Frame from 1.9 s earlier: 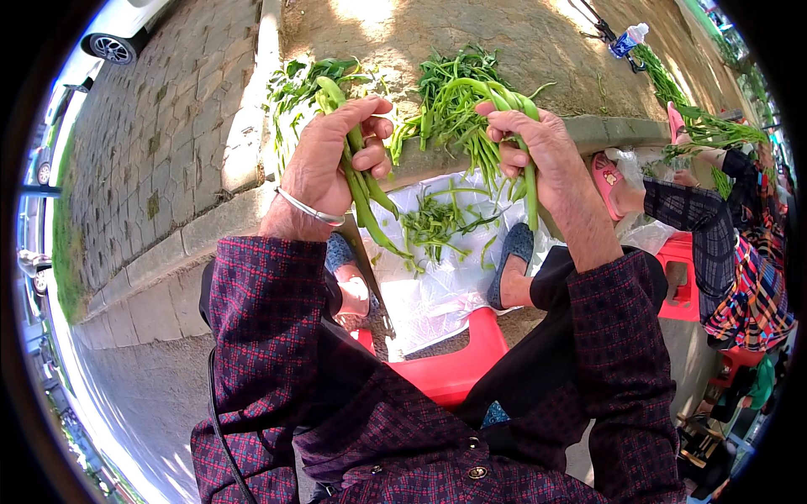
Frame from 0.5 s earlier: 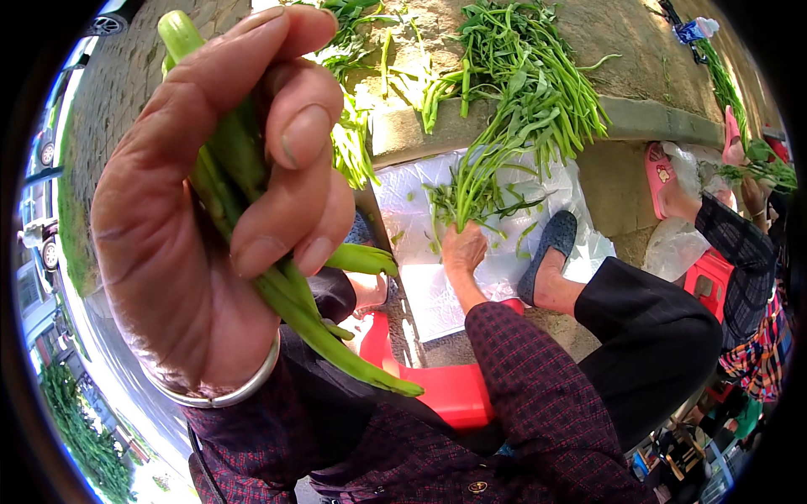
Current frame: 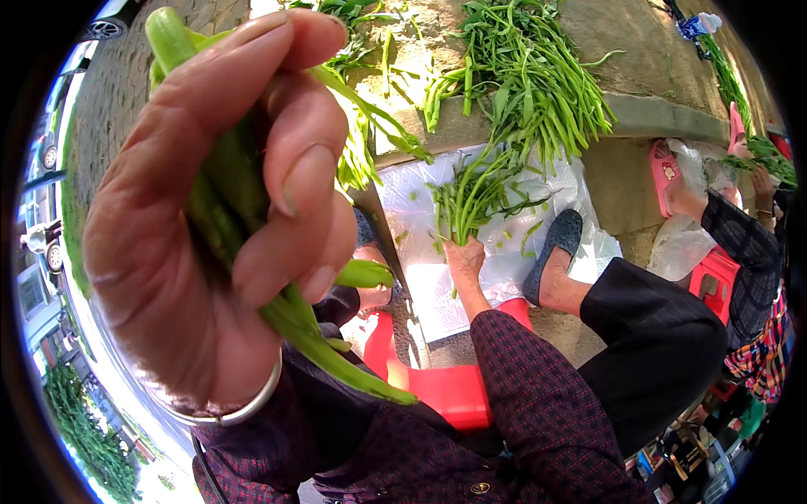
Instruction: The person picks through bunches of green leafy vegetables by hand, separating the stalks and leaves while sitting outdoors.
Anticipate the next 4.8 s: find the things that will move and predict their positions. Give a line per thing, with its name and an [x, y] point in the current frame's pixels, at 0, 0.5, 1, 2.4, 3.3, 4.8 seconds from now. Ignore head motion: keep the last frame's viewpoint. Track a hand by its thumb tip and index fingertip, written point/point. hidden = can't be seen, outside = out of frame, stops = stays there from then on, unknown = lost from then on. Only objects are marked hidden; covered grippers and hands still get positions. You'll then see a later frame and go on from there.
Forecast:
bunch of trimmed green stalks: [237, 220] [210, 206] [222, 208] [330, 197] [507, 238] [475, 247]
bunch of leafy water spinach: [469, 202] [463, 195] [437, 169] [554, 137] [633, 146] [597, 147]
left hand: [197, 70]/[301, 43] [185, 69]/[276, 51] [194, 59]/[289, 41] [360, 58]/[402, 70] [580, 242]/[569, 222] [528, 191]/[532, 198]
right hand: [450, 239]/[455, 237] [440, 229]/[447, 227] [454, 209]/[460, 198] [569, 190]/[560, 196] [602, 211]/[590, 216] [583, 218]/[572, 212]

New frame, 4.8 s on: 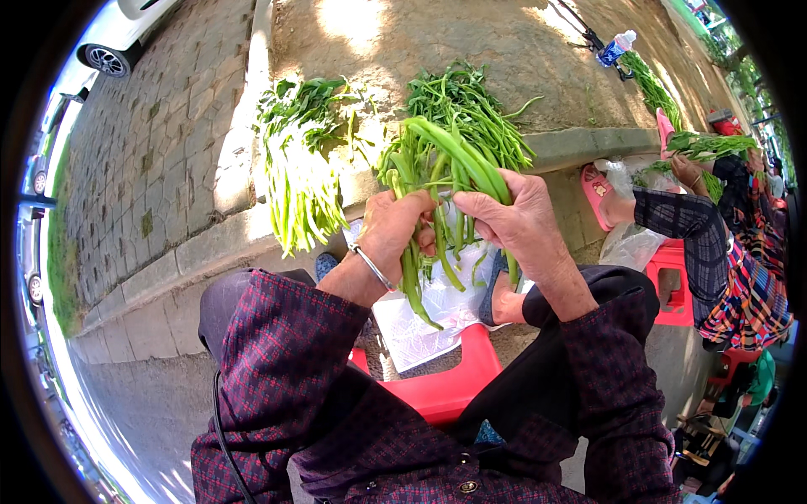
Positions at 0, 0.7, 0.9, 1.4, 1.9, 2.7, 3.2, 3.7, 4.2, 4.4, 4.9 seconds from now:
bunch of trimmed green stalks: [409, 239] [409, 234] [408, 246] [397, 228] [398, 231] [400, 225] [406, 223] [400, 225] [369, 204] [403, 225] [391, 211]
bunch of leafy water spinach: [464, 157] [466, 185] [478, 175] [478, 170] [535, 118] [464, 171] [453, 189] [463, 184] [466, 180] [473, 179] [472, 156]
left hand: [436, 198]/[441, 203] [451, 209]/[451, 205] [461, 222]/[463, 218] [439, 195]/[438, 183] [435, 199]/[442, 189] [420, 175]/[426, 179] [435, 178]/[431, 182] [427, 174]/[428, 178] [389, 152]/[389, 157] [434, 178]/[433, 177] [415, 162]/[413, 167]
right hand: [462, 198]/[461, 201] [467, 212]/[470, 221] [479, 199]/[482, 208] [488, 183]/[490, 200] [560, 137]/[556, 147] [463, 185]/[455, 189] [442, 211]/[439, 217] [462, 190]/[453, 211] [469, 199]/[466, 209] [471, 187]/[462, 200] [479, 176]/[466, 175]

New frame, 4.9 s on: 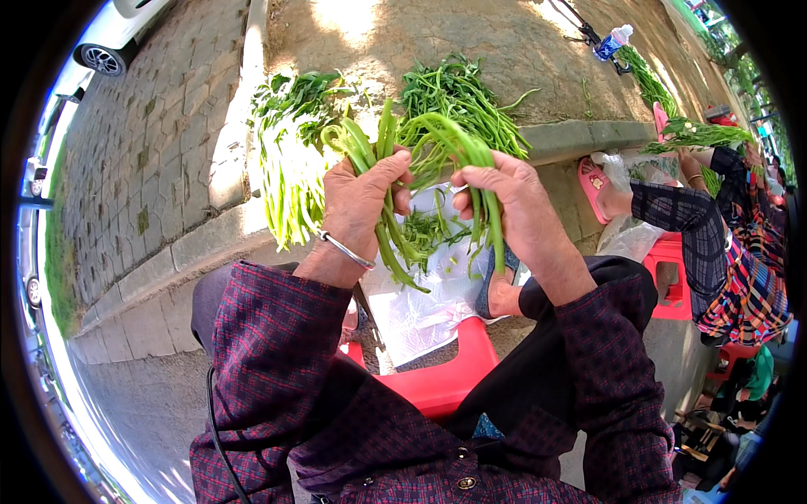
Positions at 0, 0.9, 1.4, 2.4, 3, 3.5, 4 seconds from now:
bunch of trimmed green stalks: [382, 202] [426, 242] [427, 242] [420, 234] [409, 236] [387, 218] [379, 213]
bunch of leafy water spinach: [464, 145] [479, 126] [498, 120] [544, 100] [526, 116] [476, 157] [467, 161]
left hand: [406, 152]/[404, 156] [474, 219]/[475, 220] [477, 245]/[473, 243] [457, 206]/[456, 211] [453, 210]/[450, 211] [428, 185]/[426, 197] [409, 168]/[410, 180]
right hand: [472, 165]/[458, 164] [496, 141]/[475, 141] [511, 131]/[495, 131] [558, 107]/[550, 110] [527, 122]/[515, 120] [464, 184]/[461, 180] [458, 195]/[455, 188]

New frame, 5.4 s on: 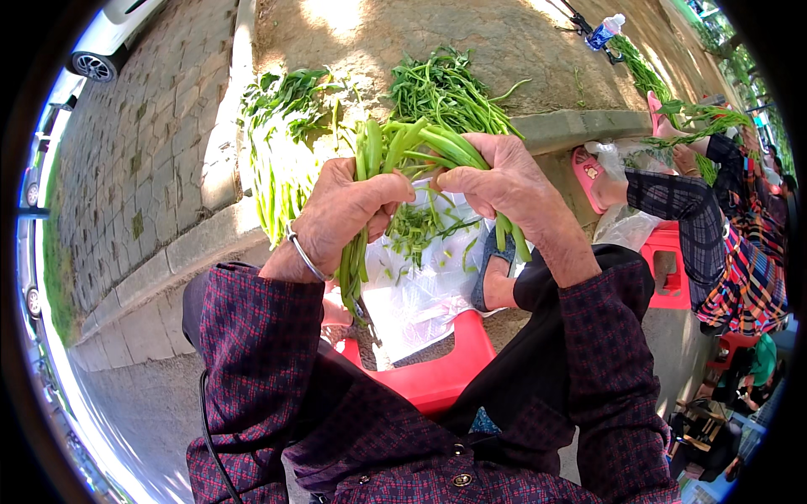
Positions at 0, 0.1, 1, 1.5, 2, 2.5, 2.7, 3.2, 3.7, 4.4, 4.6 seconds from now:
bunch of trimmed green stalks: [362, 214] [363, 214] [369, 218] [371, 217] [374, 220] [370, 211] [384, 220] [381, 206] [376, 206] [384, 210] [382, 211]
bunch of leafy water spinach: [454, 149] [455, 152] [464, 134] [449, 156] [447, 159] [469, 138] [466, 151] [429, 161] [417, 166] [436, 159] [434, 167]
left hand: [408, 189]/[404, 197] [409, 188]/[406, 196] [417, 192]/[414, 197] [423, 193]/[420, 194] [427, 190]/[426, 194] [403, 166]/[408, 181] [410, 157]/[421, 176] [395, 133]/[421, 144] [393, 137]/[409, 149] [412, 150]/[413, 160] [415, 155]/[413, 168]
right hand: [443, 178]/[439, 173] [443, 187]/[439, 180] [457, 162]/[458, 161] [438, 185]/[440, 174] [436, 185]/[437, 179] [470, 142]/[467, 162] [476, 119]/[459, 161] [446, 147]/[430, 162] [424, 180]/[422, 209] [431, 167]/[418, 182] [433, 156]/[416, 182]

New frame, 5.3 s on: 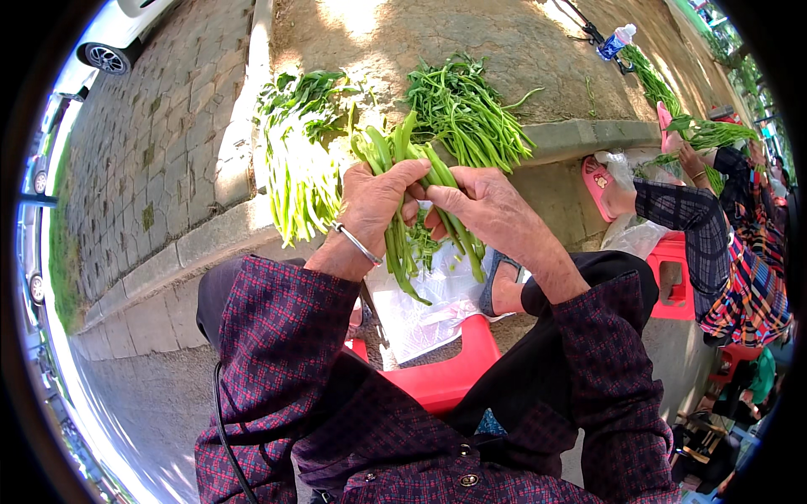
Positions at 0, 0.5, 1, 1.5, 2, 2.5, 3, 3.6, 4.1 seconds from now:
bunch of trimmed green stalks: [396, 214] [411, 208] [419, 214] [414, 215] [396, 205] [248, 165] [345, 193] [339, 179] [374, 192]
bunch of leafy water spinach: [441, 179] [466, 154] [454, 162] [456, 163] [470, 145] [517, 85] [459, 104] [438, 94] [402, 135]
left hand: [422, 159]/[420, 173] [412, 140]/[437, 157] [417, 151]/[438, 154] [422, 160]/[438, 161] [402, 151]/[425, 153] [220, 90]/[247, 81] [355, 117]/[374, 137] [338, 106]/[368, 121] [368, 122]/[390, 132]
right hand: [434, 183]/[432, 201] [451, 167]/[445, 174] [436, 186]/[438, 186] [443, 182]/[442, 188] [462, 154]/[452, 162] [530, 101]/[518, 108] [458, 122]/[460, 130] [434, 115]/[436, 118] [385, 147]/[387, 157]

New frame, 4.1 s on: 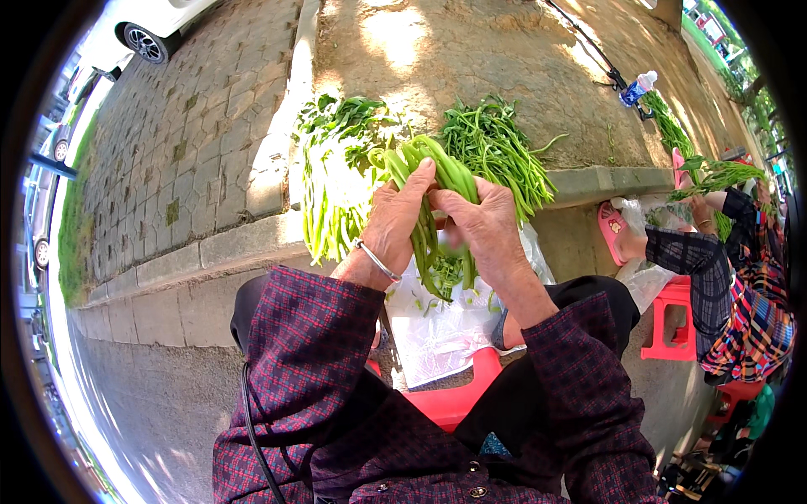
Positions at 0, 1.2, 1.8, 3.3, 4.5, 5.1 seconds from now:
bunch of trimmed green stalks: [420, 224] [415, 227] [415, 241] [439, 298] [439, 275] [440, 250]
bunch of leafy water spinach: [454, 176] [480, 179] [497, 174] [482, 265] [496, 249] [508, 194]
left hand: [422, 160]/[440, 171] [451, 182]/[450, 184] [462, 208]/[462, 220] [491, 302]/[488, 299] [491, 278]/[490, 281] [483, 219]/[487, 227]
right hand: [438, 186]/[438, 195] [461, 196]/[463, 199] [487, 190]/[484, 200] [497, 309]/[504, 315] [499, 277]/[500, 287] [510, 229]/[503, 240]

